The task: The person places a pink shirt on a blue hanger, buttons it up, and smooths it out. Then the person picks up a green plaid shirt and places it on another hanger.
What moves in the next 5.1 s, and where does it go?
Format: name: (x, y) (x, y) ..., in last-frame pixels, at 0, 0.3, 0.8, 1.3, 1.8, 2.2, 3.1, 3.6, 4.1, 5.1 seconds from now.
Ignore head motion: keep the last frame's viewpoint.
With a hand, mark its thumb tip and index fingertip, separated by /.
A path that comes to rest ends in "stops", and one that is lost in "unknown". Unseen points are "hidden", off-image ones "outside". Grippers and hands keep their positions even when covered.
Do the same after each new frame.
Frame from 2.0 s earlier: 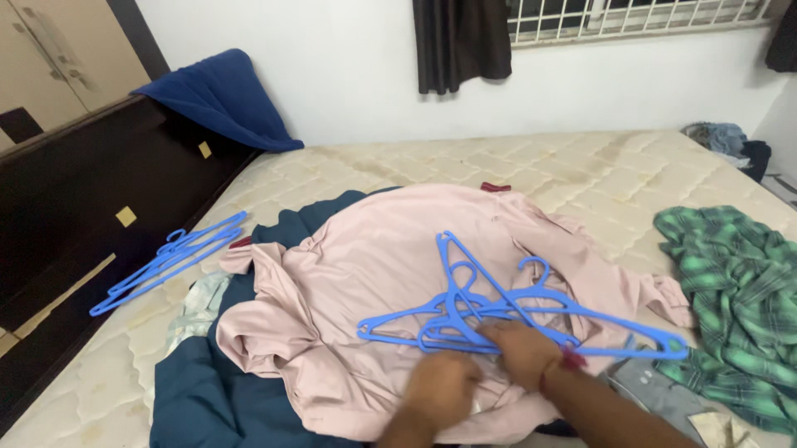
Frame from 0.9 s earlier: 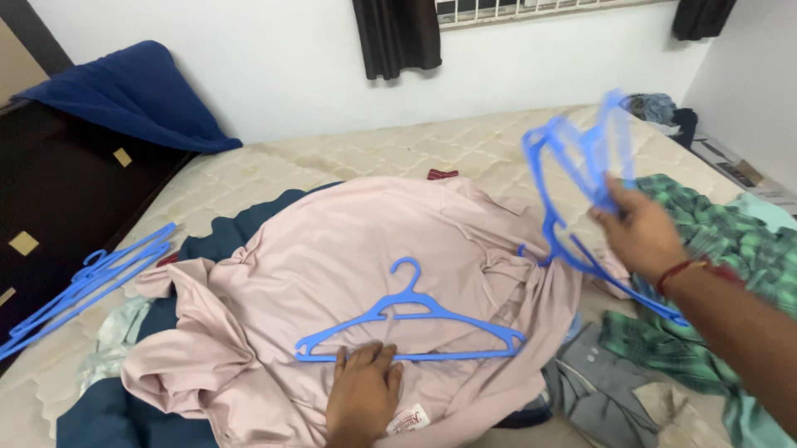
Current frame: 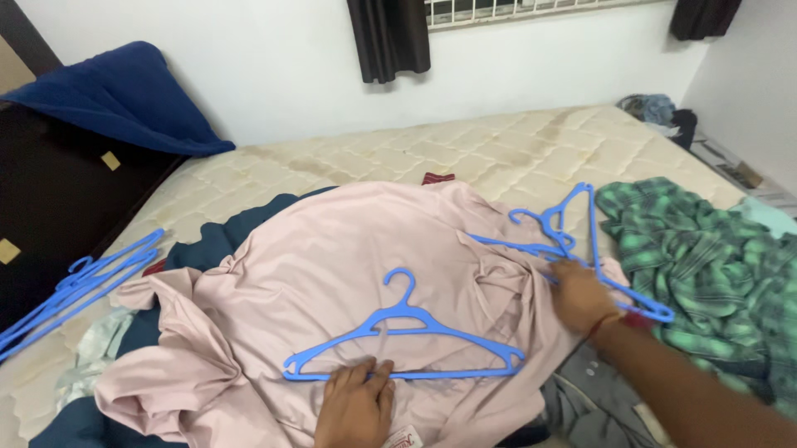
blue plastic hanger: (401, 348) (385, 354) (367, 373) (388, 383) (386, 383) (380, 377) (384, 401) (386, 430) stops
pink button-up shirt: (355, 301) (355, 301) (355, 301) (355, 301) (355, 301) (364, 315) (374, 318) (368, 338) (364, 347) (367, 336)
left hand: (390, 388)/(389, 361) (371, 387)/(373, 373) (328, 436)/(320, 398) outside outside outside outside outside outside outside
right hand: (553, 291)/(548, 270) (420, 363)/(401, 334) (429, 393)/(419, 375) (491, 447)/(462, 402) (488, 410)/(486, 365) (467, 402)/(484, 363) (476, 380)/(466, 349) outside outside (518, 444)/(514, 421)

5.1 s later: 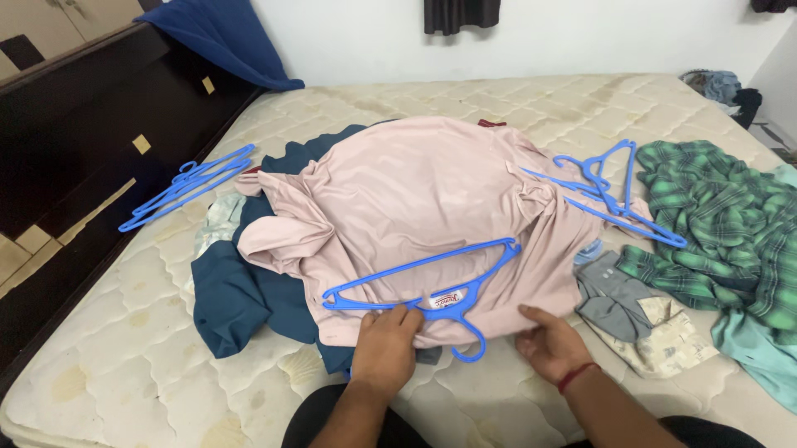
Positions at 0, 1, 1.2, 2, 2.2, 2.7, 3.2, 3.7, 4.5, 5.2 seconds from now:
blue plastic hanger: (433, 284) (433, 295) (431, 288) (425, 278) (433, 241) (449, 270) (440, 276) (439, 277) (439, 277) (434, 273)
pink button-up shirt: (421, 224) (424, 235) (434, 237) (430, 235) (422, 237) (424, 235) (433, 234) (427, 236) (432, 228) (429, 229)
left hand: (407, 338)/(420, 324) (397, 355)/(414, 330) (392, 350)/(408, 335) (357, 337)/(361, 325) (355, 336)/(359, 322) (360, 340)/(367, 315) (395, 351)/(409, 331) (411, 346)/(407, 337) (400, 331)/(391, 352) (438, 349)/(449, 314)
right hand: (528, 306)/(526, 297) (472, 319)/(479, 325) (458, 314)/(466, 319) (450, 332)/(433, 285) (459, 308)/(439, 262) (466, 320)/(472, 286) (459, 351)/(452, 338) (486, 366)/(500, 334) (472, 346)/(475, 306) (570, 334)/(555, 317)

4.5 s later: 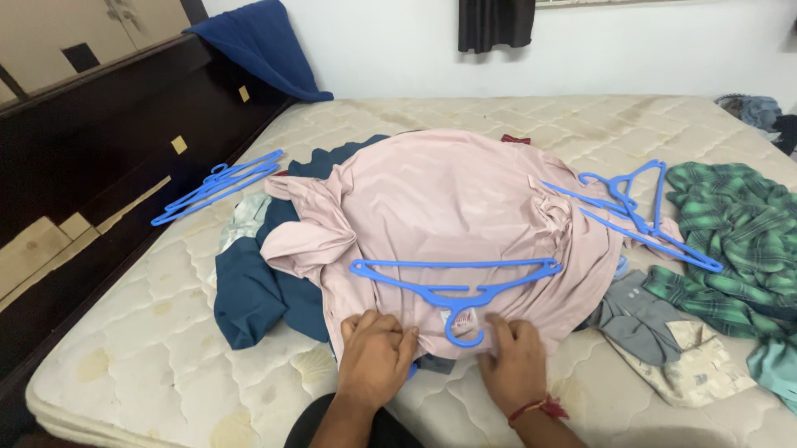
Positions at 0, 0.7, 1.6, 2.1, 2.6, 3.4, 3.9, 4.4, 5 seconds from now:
blue plastic hanger: (456, 281) (451, 280) (470, 335) (453, 319) (447, 313) (454, 328) (463, 324) (459, 331) (418, 318)
pink button-up shirt: (451, 236) (453, 239) (470, 283) (448, 250) (442, 248) (450, 255) (440, 243) (427, 244) (417, 229)
left hand: (415, 334)/(405, 355) (451, 356)/(465, 322) (447, 392)/(456, 384) (462, 403)/(456, 393) (451, 400)/(468, 367) (434, 358)/(448, 335) (470, 346)/(465, 301) (484, 320)/(458, 320) (459, 323)/(458, 318)
right hand: (486, 357)/(491, 316) (588, 351)/(573, 333) (595, 329)/(604, 329) (580, 286)/(577, 280) (533, 324)/(541, 298) (562, 330)/(578, 319) (592, 282)/(597, 285) (612, 248)/(631, 242) (507, 278)/(506, 259)

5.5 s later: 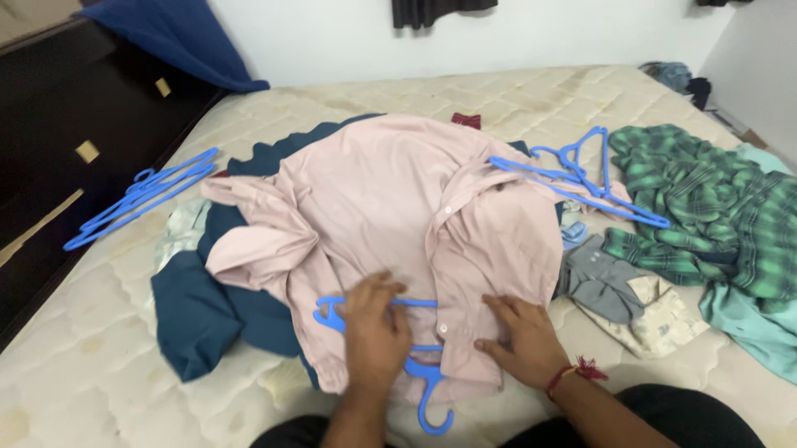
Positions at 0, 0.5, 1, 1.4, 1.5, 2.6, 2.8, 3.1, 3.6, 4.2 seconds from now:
blue plastic hanger: (423, 333) (423, 333) (401, 322) (377, 318) (380, 314) (396, 336) (434, 365) (400, 317) (410, 307) (417, 323)
left hand: (396, 308)/(400, 287) (388, 321)/(410, 304) (315, 301)/(292, 289) (332, 303)/(297, 292) (333, 304)/(306, 290) (292, 297)/(267, 285) (236, 293)/(243, 299) (188, 296)/(209, 292) (307, 211)/(314, 210) (361, 307)/(332, 312)
right hand: (479, 346)/(485, 292) (479, 378)/(454, 322) (423, 360)/(425, 321) (374, 391)/(368, 342) (378, 382)/(374, 345) (399, 341)/(390, 349) (407, 325)/(387, 325) (406, 298)/(393, 305) (391, 294)/(380, 282) (465, 332)/(468, 308)

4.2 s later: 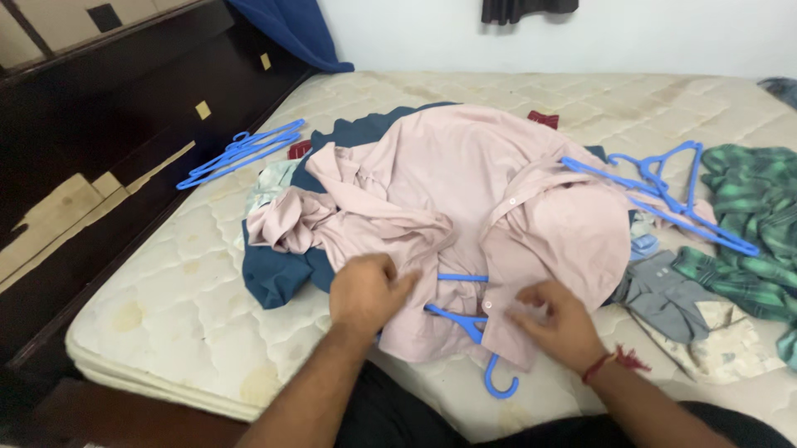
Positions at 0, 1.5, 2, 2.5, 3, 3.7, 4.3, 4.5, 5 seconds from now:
blue plastic hanger: (466, 304) (497, 331) (492, 336) (517, 377) (496, 383) (490, 344) stops
pink button-up shirt: (458, 230) (460, 232) (462, 232) (467, 240) (459, 249) (464, 242) stops
left hand: (418, 277)/(390, 277) (444, 358)/(451, 356) (456, 340)/(466, 328) (456, 385)/(460, 362) (465, 341)/(456, 334) (478, 322)/(459, 309) (475, 325)/(464, 314) (467, 322)/(463, 315) (465, 319)/(462, 322)
right hand: (512, 321)/(518, 298) (533, 365)/(506, 342) (533, 374)/(504, 340) (560, 393)/(530, 370) (524, 354)/(521, 338) (524, 322)/(528, 274) (495, 309)/(501, 288) (501, 327)/(488, 305) (476, 321)/(483, 313)

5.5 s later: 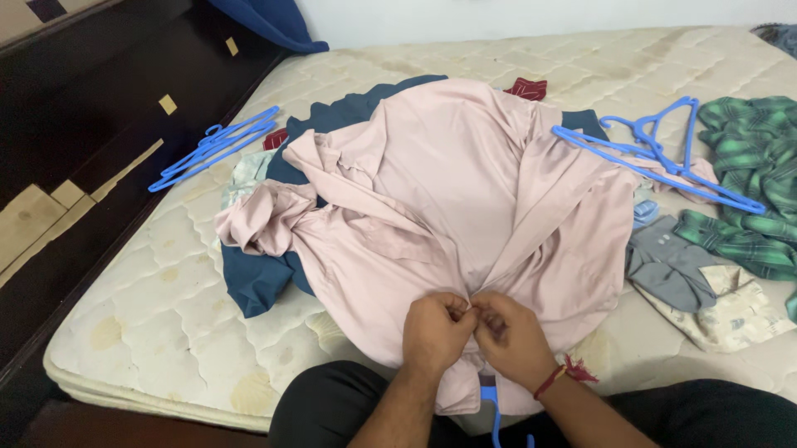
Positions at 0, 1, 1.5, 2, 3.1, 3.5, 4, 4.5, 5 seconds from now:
left hand: (474, 311)/(467, 313) (466, 308)/(462, 311) (475, 310)/(470, 316) (473, 306)/(471, 317) (474, 309)/(475, 310) (479, 309)/(473, 310) (482, 312)/(481, 315) (472, 307)/(474, 306) (467, 291)/(463, 292)
right hand: (480, 320)/(475, 306) (487, 304)/(485, 290) (488, 312)/(483, 304) (484, 313)/(479, 305) (486, 309)/(481, 301) (487, 310)/(487, 301) (487, 312)/(496, 294) (486, 311)/(488, 294) (510, 276)/(512, 277)

